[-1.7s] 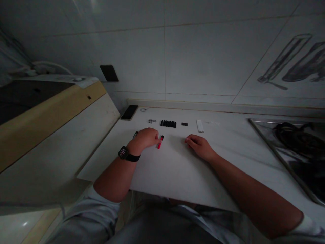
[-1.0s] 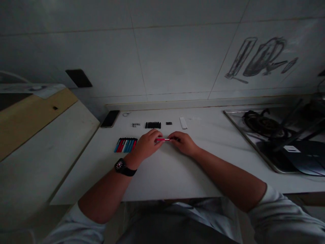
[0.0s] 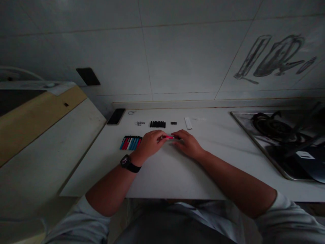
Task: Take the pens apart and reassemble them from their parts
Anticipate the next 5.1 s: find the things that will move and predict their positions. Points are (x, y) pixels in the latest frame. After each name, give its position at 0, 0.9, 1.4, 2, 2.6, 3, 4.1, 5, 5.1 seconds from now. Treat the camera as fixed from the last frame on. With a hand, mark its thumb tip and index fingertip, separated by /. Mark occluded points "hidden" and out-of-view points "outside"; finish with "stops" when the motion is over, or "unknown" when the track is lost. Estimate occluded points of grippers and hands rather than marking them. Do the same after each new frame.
red pen barrel with black end: (170, 138) (190, 139) (186, 139) (186, 139) (186, 139) (186, 139) hidden hidden hidden
black pen grip section: hidden hidden hidden hidden hidden (166, 126) (175, 128) (172, 132) (172, 132)
small silver pen tip: hidden hidden hidden hidden (148, 129) (149, 128) (168, 129) (168, 132) (168, 132)
left hand: (168, 139)/(167, 138) (165, 137)/(167, 137) (139, 125)/(140, 119) (140, 129)/(142, 126) (153, 128)/(153, 128) (152, 127)/(151, 127) (169, 130)/(167, 128) (168, 131)/(167, 134) (168, 131)/(167, 136)
right hand: (174, 142)/(171, 137) (191, 140)/(189, 139) (187, 137)/(186, 135) (186, 136)/(184, 135) (173, 130)/(169, 126) (170, 126)/(166, 125) (177, 130)/(177, 128) (175, 134)/(174, 132) (176, 134)/(174, 132)

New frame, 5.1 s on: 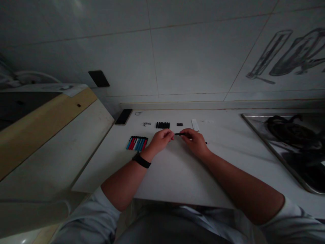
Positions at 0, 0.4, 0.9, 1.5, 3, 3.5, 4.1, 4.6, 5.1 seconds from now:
left hand: (174, 133)/(173, 138) (174, 133)/(173, 137) (174, 135)/(173, 134) (173, 134)/(173, 134) (174, 136)/(174, 137) (177, 141)/(177, 136) (174, 138)/(175, 136) stops
right hand: (182, 136)/(180, 134) (181, 135)/(181, 135) (182, 134)/(181, 138) (182, 136)/(181, 134) (182, 134)/(183, 141) (181, 139)/(179, 138) (189, 125)/(186, 123) (187, 126)/(185, 126) (194, 125)/(190, 126)

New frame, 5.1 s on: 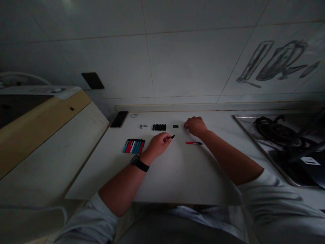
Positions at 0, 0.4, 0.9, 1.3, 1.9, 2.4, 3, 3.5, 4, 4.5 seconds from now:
thin white pen refill: hidden hidden hidden hidden hidden hidden hidden hidden (192, 131) (183, 132)
right hand: (189, 126)/(185, 127) (183, 129)/(182, 129) (186, 130)/(183, 130) (182, 132)/(181, 132) (177, 133)/(178, 134) (177, 133)/(176, 133) (197, 131)/(194, 130) (196, 136)/(194, 135) (195, 136)/(193, 135) (187, 133)/(185, 133)

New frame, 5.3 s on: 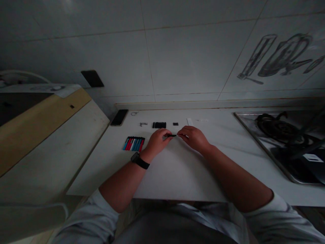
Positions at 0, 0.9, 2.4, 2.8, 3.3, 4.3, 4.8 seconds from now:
red pen barrel with black end: (192, 141) (192, 141) (179, 136) (180, 136) (181, 134) stops
left hand: (171, 137)/(172, 136) (169, 134)/(171, 133) (171, 135)/(171, 139) (171, 134)/(169, 142) (169, 133)/(168, 137) (171, 134)/(169, 136) (171, 136)/(170, 133)
right hand: (180, 135)/(177, 136) (189, 134)/(189, 135) (179, 137)/(177, 137) (180, 137)/(178, 137) (180, 135)/(178, 134) stops

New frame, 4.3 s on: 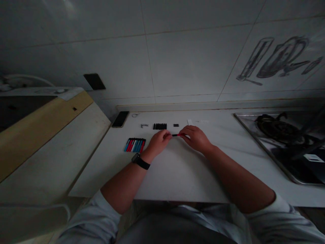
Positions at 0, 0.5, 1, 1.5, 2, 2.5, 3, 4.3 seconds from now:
red pen barrel with black end: (182, 135) (182, 135) (182, 135) (183, 135) (181, 129) (192, 127) (195, 127) hidden
black pen grip section: (175, 136) (174, 134) (174, 135) (175, 136) (172, 132) (189, 137) (192, 135) hidden
small silver pen tip: hidden hidden hidden hidden (167, 133) (187, 142) (190, 141) hidden
right hand: (181, 135)/(179, 135) (181, 135)/(179, 135) (181, 135)/(179, 136) (182, 136)/(179, 136) (184, 130)/(184, 127) (194, 121)/(196, 118) (198, 119)/(200, 117) (232, 116)/(232, 115)

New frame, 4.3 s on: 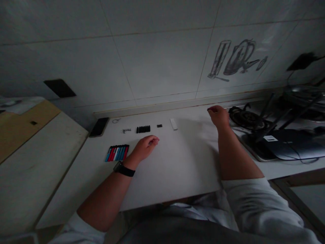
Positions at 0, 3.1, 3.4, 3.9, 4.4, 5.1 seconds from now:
red pen barrel with black end: hidden hidden hidden (126, 152) (126, 152) (150, 142)
left hand: (158, 141)/(159, 142) (157, 142)/(159, 141) (157, 142)/(159, 141) (128, 133)/(129, 133) (127, 150)/(125, 149) (149, 146)/(147, 146)

